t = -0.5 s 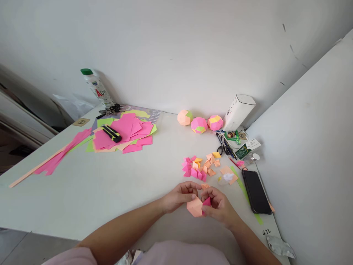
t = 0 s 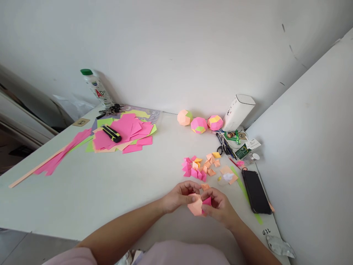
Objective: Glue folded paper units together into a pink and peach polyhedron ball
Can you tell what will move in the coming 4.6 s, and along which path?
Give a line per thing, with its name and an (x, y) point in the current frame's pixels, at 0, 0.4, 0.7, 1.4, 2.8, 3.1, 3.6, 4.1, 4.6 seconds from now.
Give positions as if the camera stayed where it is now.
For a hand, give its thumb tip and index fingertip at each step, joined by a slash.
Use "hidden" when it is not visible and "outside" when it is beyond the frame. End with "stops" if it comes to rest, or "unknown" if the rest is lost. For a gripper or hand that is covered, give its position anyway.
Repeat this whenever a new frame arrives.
partly built pink and peach paper ball: (198, 205) (197, 205) (197, 205) (196, 191) (192, 180) (192, 180) (192, 180) (189, 176) (191, 178)
folded peach paper unit: (205, 188) (205, 188) (205, 188) hidden (211, 193) (207, 191) (205, 194) (202, 195) (202, 196)
left hand: (197, 198)/(200, 190) (199, 200)/(197, 201) (196, 203)/(195, 203) (195, 194)/(203, 183) (192, 181)/(194, 182) (192, 181)/(195, 181) (192, 181)/(195, 183) (188, 177)/(190, 181) (190, 180)/(195, 184)
right hand: (202, 206)/(202, 200) (202, 207)/(203, 201) (206, 200)/(204, 198) (203, 200)/(203, 200) (211, 189)/(208, 185) (210, 192)/(208, 194) (222, 186)/(223, 194) (203, 197)/(201, 197) (204, 194)/(202, 190)

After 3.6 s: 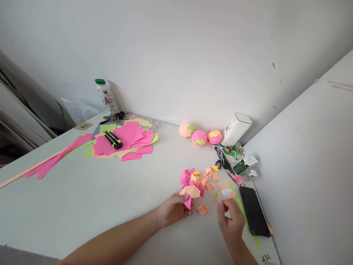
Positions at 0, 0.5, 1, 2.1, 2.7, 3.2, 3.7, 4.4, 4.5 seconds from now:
folded peach paper unit: (202, 210) (199, 211) (199, 212) (200, 210) (199, 204) stops
small translucent glue bottle: (226, 193) (226, 193) (226, 193) (226, 193) (226, 193) (226, 193) (217, 195) (219, 210) (219, 211)
right hand: (220, 202)/(221, 211) (200, 213)/(197, 214) (201, 210)/(200, 206) (203, 212)/(198, 205) (205, 208)/(199, 203) (234, 198)/(239, 189) (214, 201)/(221, 191) (218, 212)/(219, 204) (218, 212)/(218, 203)

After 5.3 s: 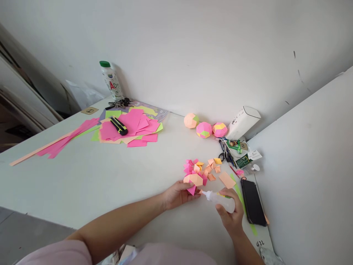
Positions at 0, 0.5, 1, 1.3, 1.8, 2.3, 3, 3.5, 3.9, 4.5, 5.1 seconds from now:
small translucent glue bottle: (222, 201) (222, 202) (222, 201) (222, 201) (222, 201) (222, 201) (223, 199) (224, 195) (224, 194) (223, 192) (227, 185)
right hand: (218, 204)/(221, 195) (219, 204)/(221, 195) (219, 204)/(221, 195) (219, 204)/(221, 195) (219, 204)/(221, 195) (218, 204)/(221, 195) (220, 201)/(222, 194) (224, 192)/(224, 188) (225, 190)/(223, 188) (226, 187)/(222, 185) (232, 184)/(225, 185)

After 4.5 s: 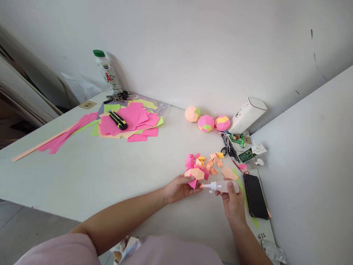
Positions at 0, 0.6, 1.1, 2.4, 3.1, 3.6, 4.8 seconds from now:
partly built pink and peach paper ball: (194, 176) (195, 175) (195, 177) (197, 182) (197, 182) (196, 179) (197, 182)
folded peach paper unit: (201, 185) (201, 187) (198, 190) (201, 196) (203, 195) (206, 191) (205, 192)
small translucent glue bottle: (226, 187) (230, 180) (222, 181) (227, 180) stops
left hand: (195, 177)/(201, 177) (193, 175)/(198, 175) (189, 177)/(195, 177) (195, 182)/(204, 184) (195, 182)/(203, 185) (194, 180)/(201, 182) (197, 184)/(201, 190)
right hand: (229, 182)/(224, 180) (235, 179)/(227, 180) (216, 183)/(222, 177) (204, 199)/(206, 198) (205, 199)/(204, 195) (207, 192)/(207, 195) (206, 193)/(206, 195)

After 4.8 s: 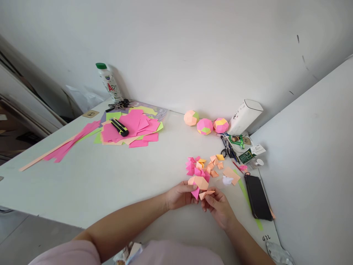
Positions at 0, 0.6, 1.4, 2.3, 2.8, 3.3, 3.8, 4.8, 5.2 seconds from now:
partly built pink and peach paper ball: (198, 185) (198, 185) (198, 186) (198, 186) (198, 185) (197, 186) (197, 191) (200, 211) (200, 216)
folded peach paper unit: (206, 194) (206, 193) (207, 194) (206, 194) (206, 193) (206, 194) (203, 201) hidden hidden
left hand: (198, 186)/(202, 192) (199, 187)/(203, 193) (201, 189)/(205, 195) (201, 189)/(204, 195) (202, 197)/(207, 196) (204, 199)/(209, 196) (202, 201)/(203, 199) (204, 205)/(203, 197) (205, 209)/(196, 209)
right hand: (206, 195)/(207, 197) (205, 195)/(205, 195) (203, 195)/(204, 197) (202, 195)/(203, 196) (202, 196)/(206, 194) (201, 197)/(207, 195) (207, 194)/(209, 191) (207, 205)/(203, 196) (205, 204)/(203, 198)

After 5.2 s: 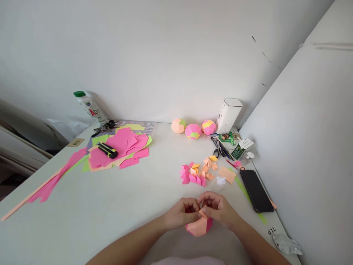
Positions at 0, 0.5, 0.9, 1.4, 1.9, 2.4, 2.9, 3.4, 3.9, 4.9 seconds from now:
partly built pink and peach paper ball: (199, 224) (199, 218) (200, 218) (198, 212) (196, 213) (195, 219) stops
small translucent glue bottle: (221, 181) (221, 181) (221, 181) (221, 181) (222, 189) (221, 196) (222, 201) (222, 202) (221, 203) (221, 206)
left hand: (202, 215)/(195, 216) (200, 211)/(196, 215) (199, 210)/(196, 214) (197, 202)/(195, 207) (197, 205)/(198, 205) (197, 210)/(199, 209) stops
right hand: (202, 210)/(200, 204) (204, 208)/(202, 202) (205, 204)/(202, 203) (216, 192)/(221, 183) (218, 195)/(218, 182) (224, 198)/(219, 189) (224, 206)/(218, 194) (224, 209)/(218, 195) (222, 211)/(218, 196) (221, 215)/(217, 198)

